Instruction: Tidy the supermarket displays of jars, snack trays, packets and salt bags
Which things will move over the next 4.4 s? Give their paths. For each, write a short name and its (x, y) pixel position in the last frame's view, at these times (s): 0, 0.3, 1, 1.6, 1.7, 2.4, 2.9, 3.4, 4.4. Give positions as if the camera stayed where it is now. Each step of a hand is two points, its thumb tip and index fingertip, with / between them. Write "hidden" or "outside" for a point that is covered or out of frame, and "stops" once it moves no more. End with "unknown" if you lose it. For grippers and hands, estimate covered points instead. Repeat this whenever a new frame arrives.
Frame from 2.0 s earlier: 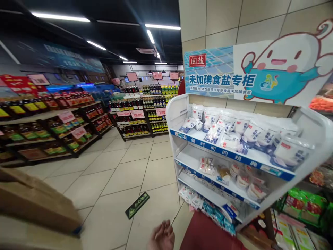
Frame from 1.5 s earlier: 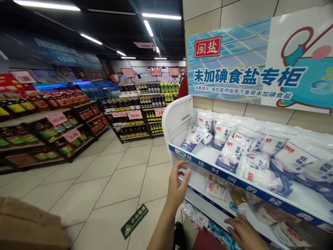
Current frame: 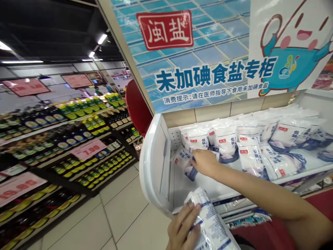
white and blue salt bag: (208, 224) (204, 221) (199, 169) hidden hidden hidden hidden hidden hidden
white and blue salt bag: (186, 164) (204, 165) (250, 168) (226, 166) stops
white and blue salt bag: (213, 156) (213, 156) (213, 156) (196, 156) (196, 156) (202, 152) (206, 147) (204, 148) (200, 155)
left hand: (197, 234)/(197, 231) (193, 236)/(193, 232) (203, 176)/(197, 168) (192, 159)/(188, 151) (193, 160)/(188, 156) (195, 139)/(199, 138) (196, 147)/(200, 146) (201, 164)/(202, 160) (194, 159)/(196, 154)

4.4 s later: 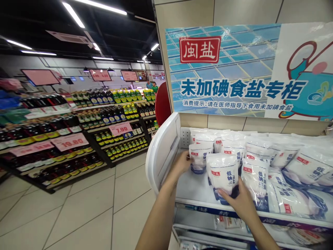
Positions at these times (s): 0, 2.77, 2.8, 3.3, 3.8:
white and blue salt bag: hidden (170, 158) (170, 158) (177, 163) hidden
white and blue salt bag: (223, 178) (189, 168) (189, 169) (186, 212) (182, 169)
white and blue salt bag: (200, 158) (179, 142) (180, 143) stops
left hand: (194, 160)/(197, 156) (185, 180)/(176, 163) (185, 180)/(174, 163) (176, 217)/(168, 210) (181, 178)/(166, 164)
right hand: (221, 189)/(229, 177) (181, 142)/(182, 142) (184, 142)/(184, 144) (179, 166)/(181, 160) unknown

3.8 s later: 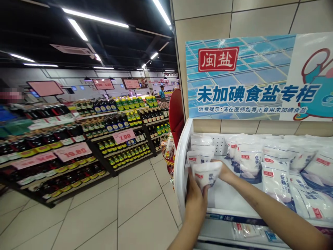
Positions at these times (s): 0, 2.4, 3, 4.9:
white and blue salt bag: (206, 176) (202, 168) stops
white and blue salt bag: (235, 149) (240, 147) (227, 137) (220, 147)
left hand: (205, 185)/(191, 171) (217, 198)/(222, 179) (218, 199)/(220, 179) (202, 193)/(215, 173)

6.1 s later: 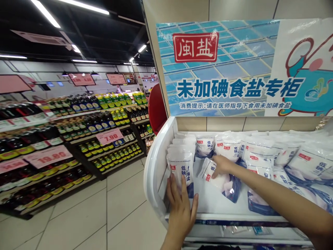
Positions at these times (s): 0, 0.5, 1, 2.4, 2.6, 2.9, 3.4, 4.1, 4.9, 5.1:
white and blue salt bag: (220, 178) (205, 157) (204, 157) (208, 151) (212, 150) stops
white and blue salt bag: (260, 189) (260, 189) (260, 189) (260, 189) (260, 189) (262, 189) (250, 185) (231, 172) (206, 163) (207, 165)
right hand: (214, 179)/(211, 166) (211, 146)/(217, 150) (206, 157)/(209, 149) (216, 173)/(213, 164) (245, 168)/(245, 160) (261, 187)/(273, 180) (248, 190)/(257, 173) (232, 175)/(235, 169) (207, 163)/(212, 164) (222, 166)/(226, 162)

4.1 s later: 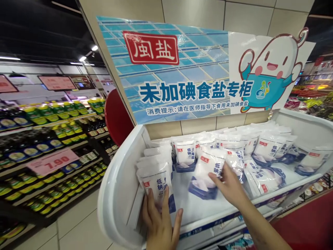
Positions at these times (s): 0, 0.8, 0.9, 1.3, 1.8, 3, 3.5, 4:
white and blue salt bag: (207, 172) (185, 167) (185, 169) (184, 171) (184, 171) (189, 195) (188, 158) (188, 147)
white and blue salt bag: (234, 158) (234, 158) (234, 158) (235, 162) (236, 171) hidden (193, 204) (189, 178)
right hand: (209, 174)/(211, 168) (186, 168)/(191, 168) (200, 167)/(204, 162) (233, 169)/(244, 165) (234, 178)/(241, 172) (187, 198)/(199, 197) (200, 164)/(196, 166) (252, 143)/(222, 145)

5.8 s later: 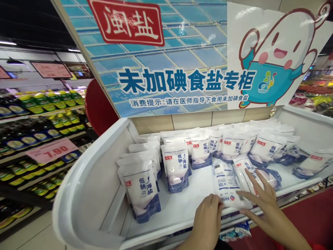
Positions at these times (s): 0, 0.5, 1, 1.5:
white and blue salt bag: (229, 185) (215, 200) (176, 182) (171, 182)
left hand: (218, 206)/(224, 208) (189, 199)/(194, 201) (164, 201)/(161, 182) (181, 207)/(183, 192)
right hand: (243, 205)/(239, 191) (284, 191)/(237, 160) (180, 186)/(184, 182) (191, 176)/(194, 172)

